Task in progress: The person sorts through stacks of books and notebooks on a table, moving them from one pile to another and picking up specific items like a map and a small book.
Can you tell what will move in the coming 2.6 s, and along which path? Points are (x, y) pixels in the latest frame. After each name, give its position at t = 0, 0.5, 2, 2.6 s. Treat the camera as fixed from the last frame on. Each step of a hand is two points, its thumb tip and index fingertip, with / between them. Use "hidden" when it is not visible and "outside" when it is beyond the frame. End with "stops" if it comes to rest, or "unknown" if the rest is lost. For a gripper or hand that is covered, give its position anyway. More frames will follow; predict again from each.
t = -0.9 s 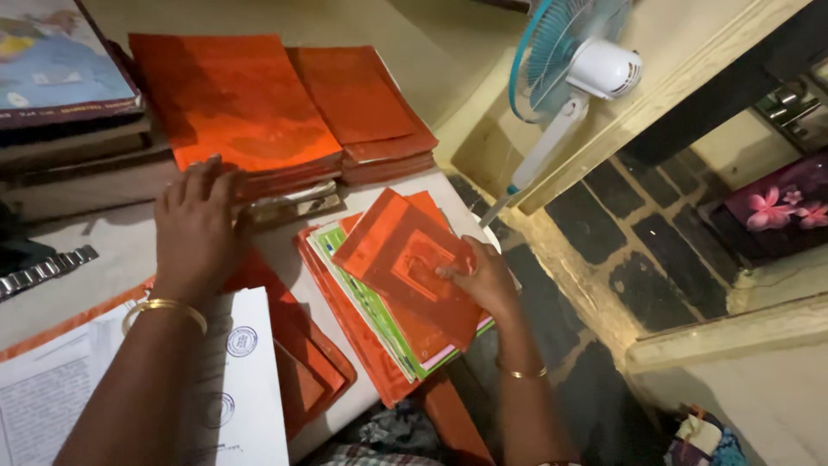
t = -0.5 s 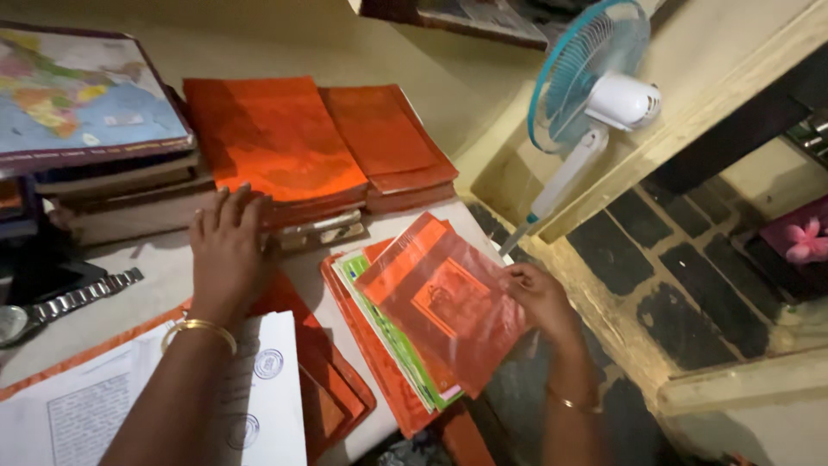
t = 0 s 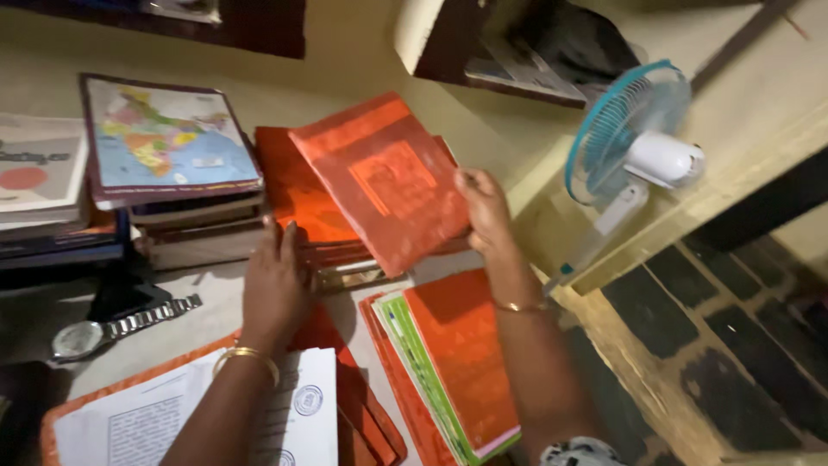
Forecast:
small orange-covered notebook: (386, 181) (326, 176) (321, 179) (319, 182)
left hand: (313, 267)/(289, 224) (296, 256)/(269, 223) (308, 268)/(276, 226) (310, 268)/(267, 224)
right hand: (460, 180)/(457, 174) (381, 185)/(384, 170) (373, 198)/(379, 184) (373, 202)/(378, 189)

